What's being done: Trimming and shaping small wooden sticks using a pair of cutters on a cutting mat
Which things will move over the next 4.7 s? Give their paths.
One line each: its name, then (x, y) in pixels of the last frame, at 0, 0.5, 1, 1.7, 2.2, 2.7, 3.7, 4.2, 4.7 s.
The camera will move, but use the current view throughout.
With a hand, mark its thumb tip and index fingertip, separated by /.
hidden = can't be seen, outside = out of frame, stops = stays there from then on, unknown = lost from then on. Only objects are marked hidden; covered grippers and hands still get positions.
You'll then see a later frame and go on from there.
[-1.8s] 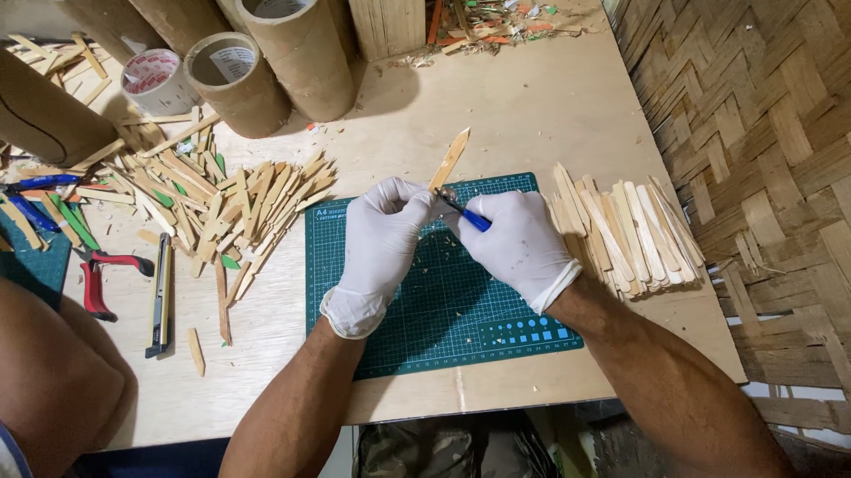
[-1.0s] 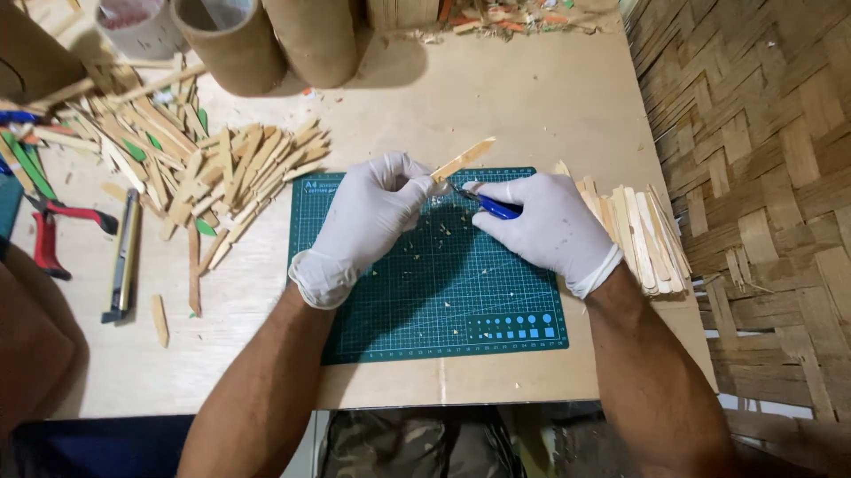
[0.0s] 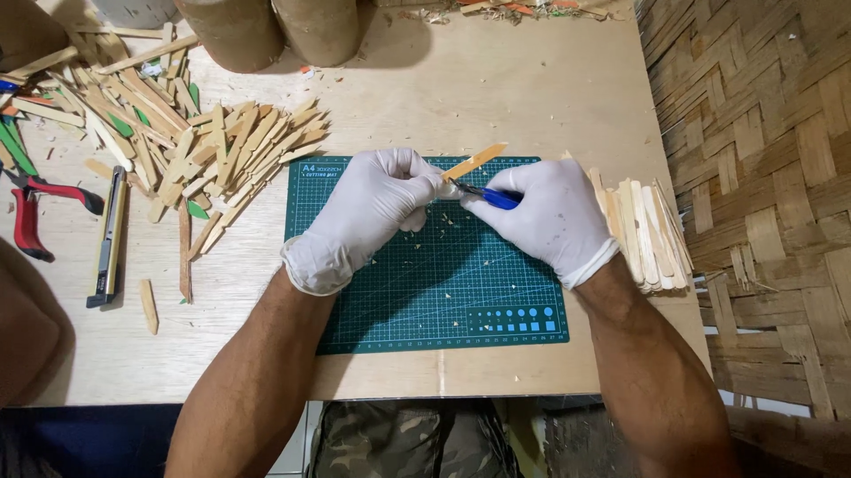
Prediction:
blue-handled flush cutters: (495, 198) (490, 196) (540, 139) (549, 137) (526, 157) (520, 169) (526, 148) (480, 174) (544, 142)
pointed wooden craft stick: (469, 165) (466, 159) (465, 148) (483, 168) (465, 201) (471, 219) (441, 163) (414, 150) (463, 137)
left hand: (440, 190)/(448, 190) (438, 188)/(446, 192) (449, 173)/(458, 181) (467, 190)/(467, 192) (474, 209)/(483, 199) (481, 226)/(491, 212) (454, 170)/(457, 154) (439, 155)/(450, 139) (427, 152)/(411, 83)
right hand: (470, 198)/(477, 198) (470, 199)/(481, 209) (508, 140)/(501, 137) (501, 138)/(507, 153) (486, 165)/(489, 171) (479, 179)/(482, 178) (478, 157)/(482, 157) (434, 175)/(436, 178) (507, 165)/(510, 166)

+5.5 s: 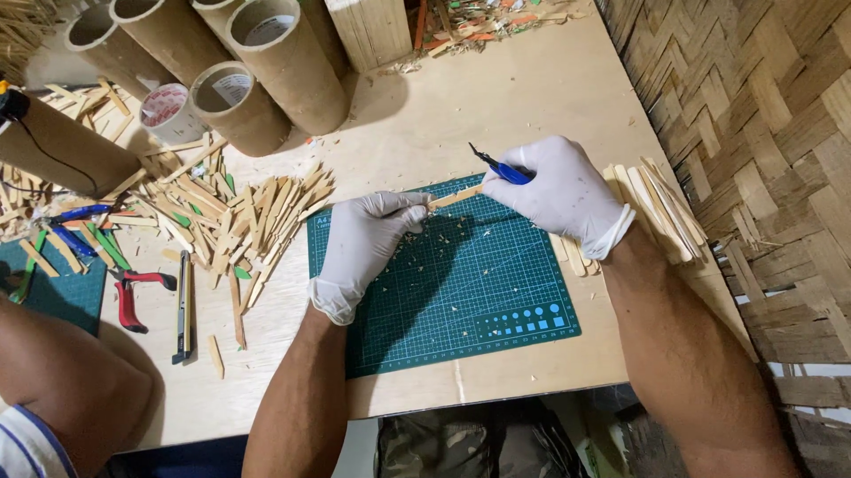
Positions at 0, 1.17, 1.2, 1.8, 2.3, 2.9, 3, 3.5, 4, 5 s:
blue-handled flush cutters: (505, 170) (480, 200) (481, 201) (477, 196) (508, 159) (470, 207) (470, 207) (465, 209) (463, 212) (455, 207)
pointed wooden craft stick: (455, 198) (453, 213) (453, 214) (456, 211) (430, 169) (427, 157) (428, 157) (433, 160) (435, 160) (425, 154)
left hand: (429, 213)/(431, 199) (428, 219)/(433, 217) (428, 219)/(432, 217) (428, 214)/(431, 206) (413, 197)/(415, 203) (426, 193)/(425, 198) (424, 196)/(426, 195) (425, 195)/(431, 194) (421, 200)/(428, 200) (409, 196)/(416, 197)
right hand: (486, 185)/(495, 197) (481, 215)/(470, 196) (482, 215)/(471, 197) (494, 211)/(484, 197) (477, 159)/(478, 144) (449, 209)/(449, 200) (450, 211)/(449, 204) (450, 213)/(452, 211) (442, 209)/(459, 235) (442, 215)/(445, 201)

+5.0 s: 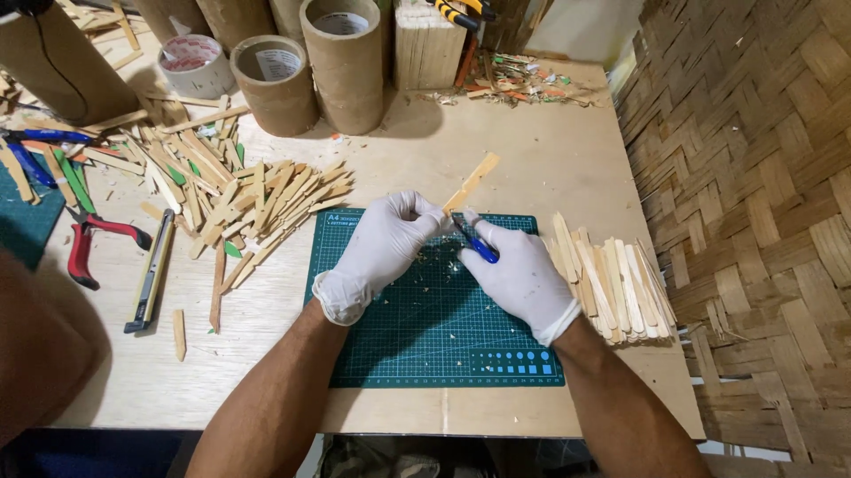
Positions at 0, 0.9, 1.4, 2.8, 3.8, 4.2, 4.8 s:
blue-handled flush cutters: (476, 242) (583, 196) (585, 194) (554, 195) (495, 240) stops
pointed wooden craft stick: (467, 186) (508, 199) (515, 189) (480, 187) (473, 199) (480, 212) (483, 215)
left hand: (441, 220)/(444, 223) (443, 200)/(460, 215) (451, 201)/(387, 142) (436, 197)/(442, 207) (445, 205)/(444, 215) (453, 217)/(449, 223) (460, 217)/(460, 230)
right hand: (464, 246)/(465, 234) (551, 176)/(555, 187) (557, 172)/(559, 179) (525, 182)/(520, 184) (474, 244)/(475, 225) (473, 245)/(476, 233) (478, 243)/(482, 243)

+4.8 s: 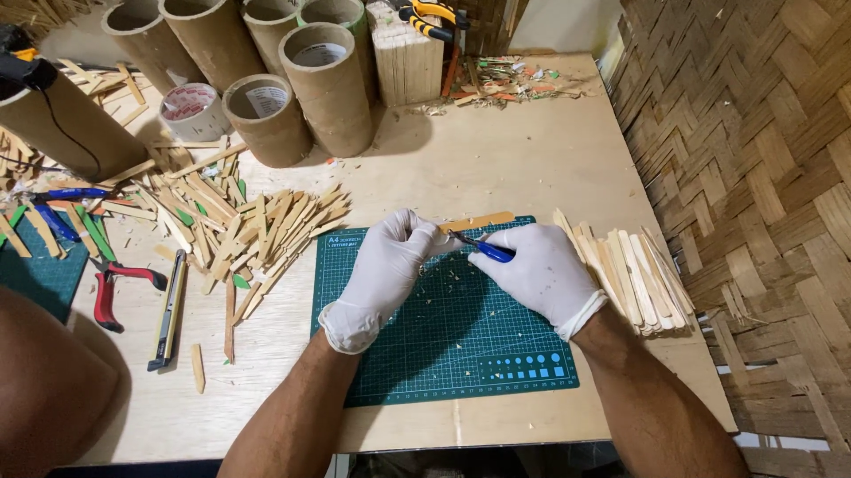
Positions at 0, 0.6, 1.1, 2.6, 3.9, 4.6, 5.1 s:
blue-handled flush cutters: (489, 250) (487, 251) (483, 246) (539, 195) (519, 220) (514, 212) (535, 197)
pointed wooden craft stick: (472, 223) (474, 223) (464, 218) (465, 209) (469, 224) (467, 225) (457, 202)
left hand: (449, 227)/(451, 240) (448, 228)/(449, 241) (438, 226)/(438, 236) (443, 211)/(427, 166) (451, 232)/(454, 228) (449, 235)/(457, 228) (466, 225)/(457, 205)
right hand: (474, 250)/(478, 249) (470, 253)/(489, 271) (467, 260)/(479, 257) (501, 204)/(507, 207) (477, 221)/(479, 206) (474, 219)/(480, 213) (494, 201)/(499, 200)

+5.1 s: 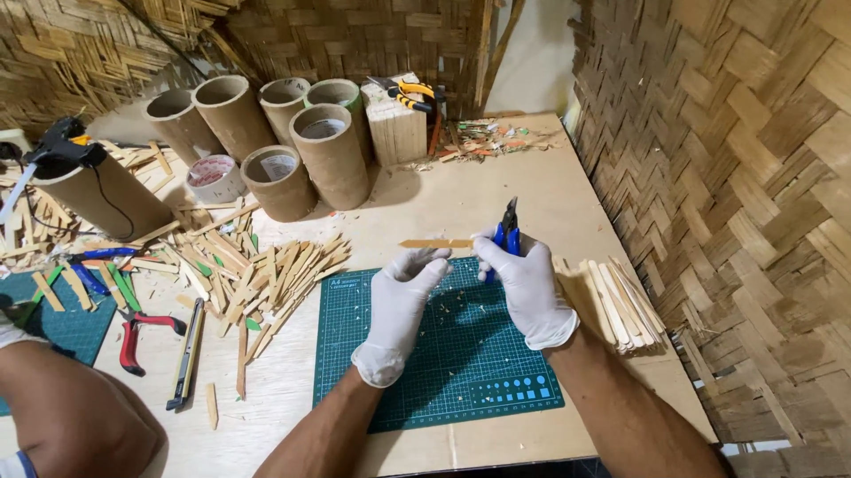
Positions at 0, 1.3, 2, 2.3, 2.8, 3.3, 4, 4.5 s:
blue-handled flush cutters: (507, 235) (492, 246) (525, 229) (521, 231) (520, 229) (492, 249) stops
pointed wooden craft stick: (440, 243) (427, 261) (463, 234) (459, 239) (459, 243) (453, 260) (449, 265) (439, 256)
left hand: (449, 263)/(442, 246) (439, 257)/(435, 259) (426, 254)/(420, 230) (419, 253)/(423, 238) (420, 255)/(425, 240) (440, 264)/(451, 253) (441, 272)/(447, 276) (432, 266)/(435, 267)
right hand: (472, 241)/(477, 239) (458, 251)/(463, 250) (495, 228)/(501, 228) (489, 234)/(497, 231) (488, 233)/(496, 232) (465, 251)/(470, 260) (450, 258)/(454, 250) (448, 260)/(453, 236)

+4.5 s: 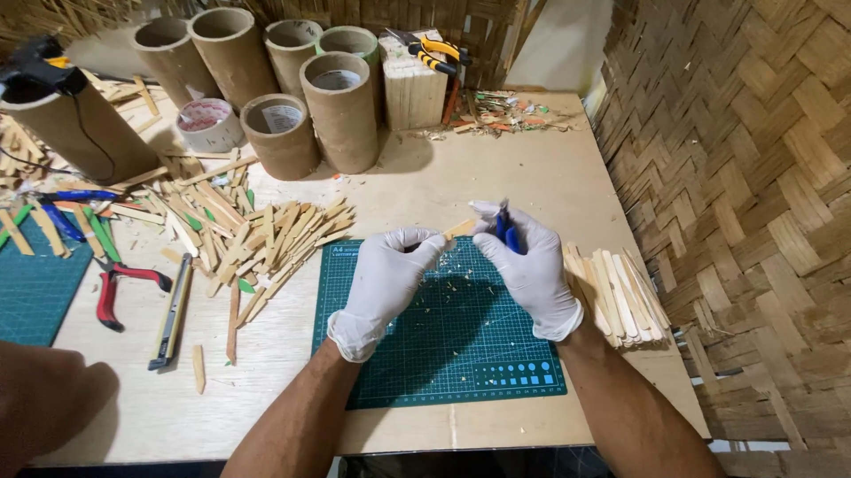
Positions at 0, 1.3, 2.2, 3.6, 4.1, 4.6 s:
blue-handled flush cutters: (507, 232) (473, 259) stops
right hand: (465, 236)/(473, 211) (455, 256)/(450, 246) (456, 256)/(453, 244) (455, 262)/(449, 252) (457, 259)/(452, 263) (457, 256)/(467, 283)

